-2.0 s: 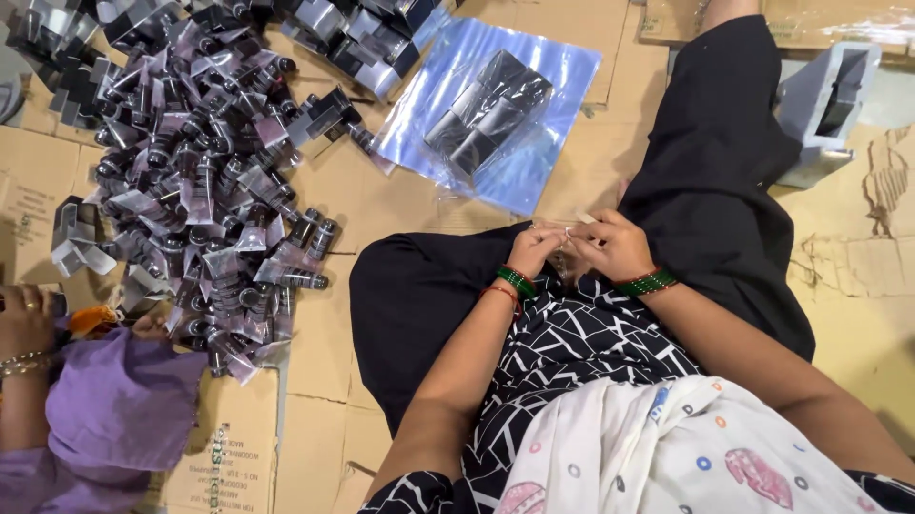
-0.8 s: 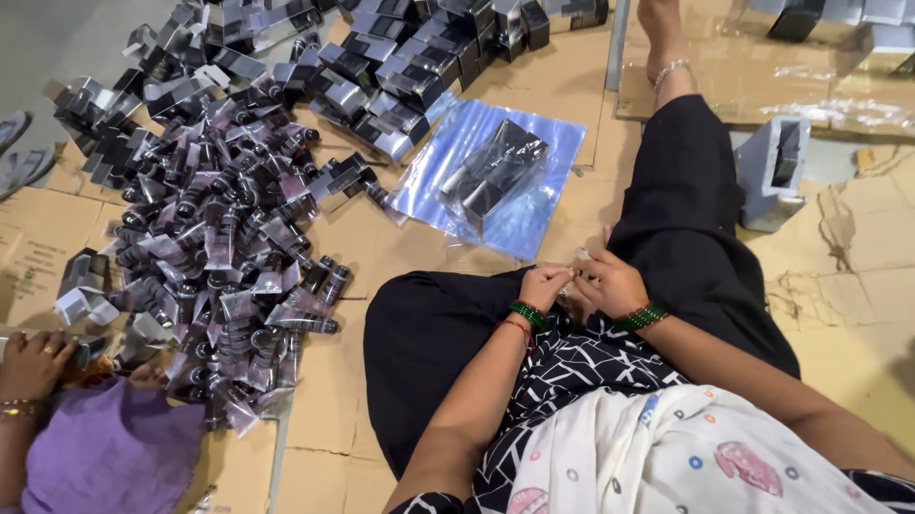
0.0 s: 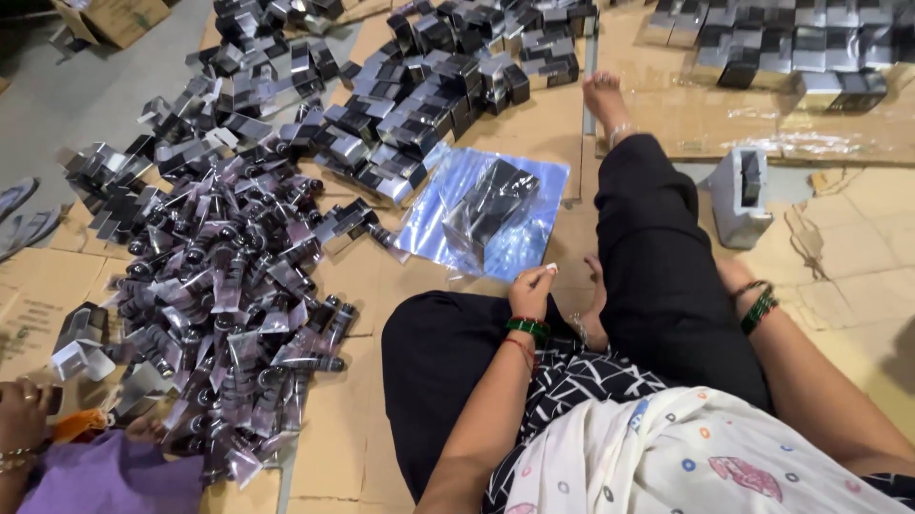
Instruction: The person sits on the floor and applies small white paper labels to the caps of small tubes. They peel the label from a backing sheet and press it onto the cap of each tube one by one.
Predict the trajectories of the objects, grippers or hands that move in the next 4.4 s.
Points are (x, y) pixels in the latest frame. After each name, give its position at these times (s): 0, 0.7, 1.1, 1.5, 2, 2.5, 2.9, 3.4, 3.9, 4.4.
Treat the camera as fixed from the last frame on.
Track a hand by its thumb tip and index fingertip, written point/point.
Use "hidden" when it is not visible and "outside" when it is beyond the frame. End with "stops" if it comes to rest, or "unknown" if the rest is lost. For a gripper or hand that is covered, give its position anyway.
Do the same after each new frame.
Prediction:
small white paper piece: (550, 268) (565, 276) (586, 273) (587, 268) (601, 274) (638, 278) (631, 276) (622, 284) (612, 279) (570, 257)
left hand: (552, 272)/(549, 269) (565, 280)/(566, 275) (586, 280)/(585, 274) (588, 275)/(586, 268) (600, 277)/(602, 270) (637, 281)/(641, 275) (629, 283)/(631, 276) (622, 293)/(622, 284) (614, 285)/(611, 277) (572, 262)/(569, 256)
right hand: (718, 233)/(717, 227) (695, 213)/(691, 228) (758, 195)/(761, 194) (828, 142)/(826, 131) (710, 190)/(718, 178) (595, 244)/(616, 228) (572, 246)/(583, 237) (545, 251)/(548, 242) (540, 262)/(538, 257) (545, 254)/(540, 255)

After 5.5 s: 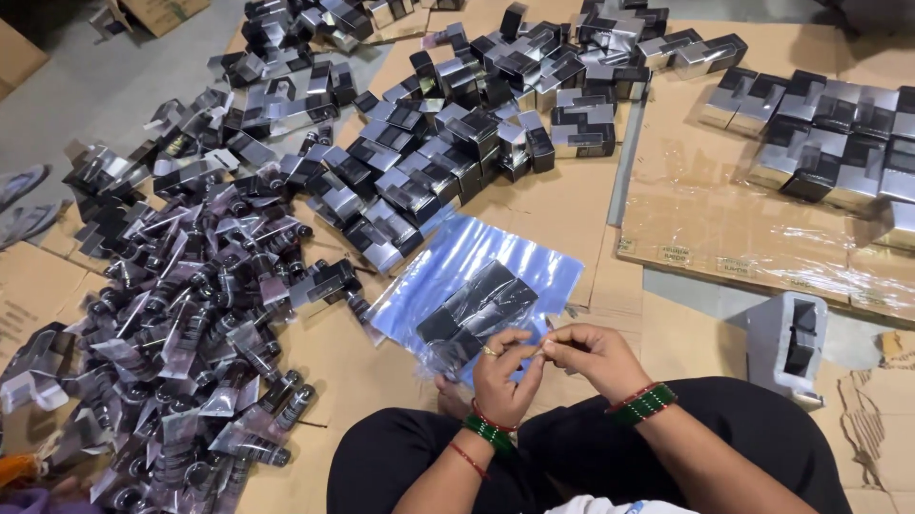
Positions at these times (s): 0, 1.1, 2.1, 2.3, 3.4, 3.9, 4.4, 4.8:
small white paper piece: (540, 347) (535, 358) (532, 358) (531, 361) (535, 376) stops
small clear tape roll: (552, 327) (565, 331) (569, 329) (566, 335) (571, 339) (573, 342) (568, 350) (570, 371)
left hand: (541, 358)/(537, 349) (527, 363)/(526, 354) (527, 367)/(534, 346) (526, 371)/(531, 349) (531, 385)/(535, 367) (525, 384)/(531, 373) (534, 388)/(536, 370) (537, 388)/(538, 368)
right hand: (551, 347)/(543, 346) (545, 362)/(547, 351) (540, 367)/(535, 353) (539, 373)/(537, 358) (543, 379)/(547, 365) (539, 382)/(552, 362) (548, 376)/(551, 368) (547, 378)/(552, 371)

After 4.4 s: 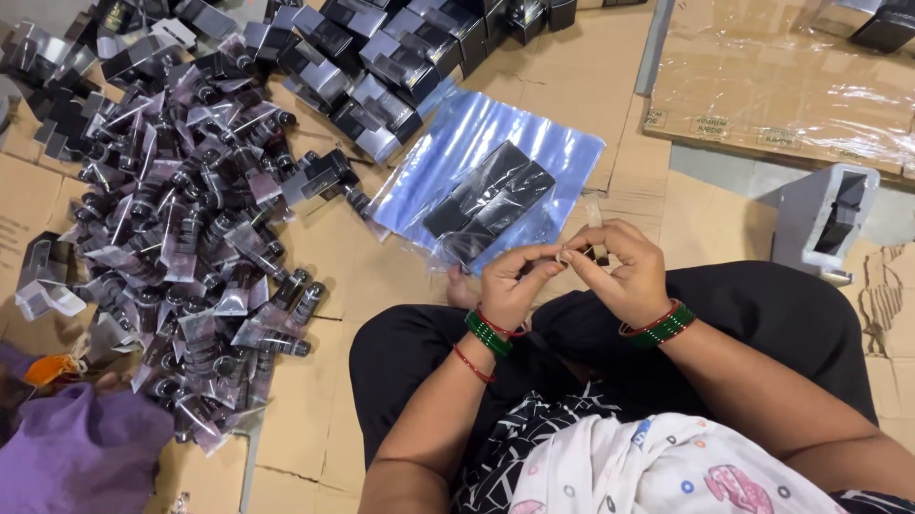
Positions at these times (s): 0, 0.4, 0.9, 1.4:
small clear tape roll: (595, 224) (596, 247) (589, 233) (594, 224)

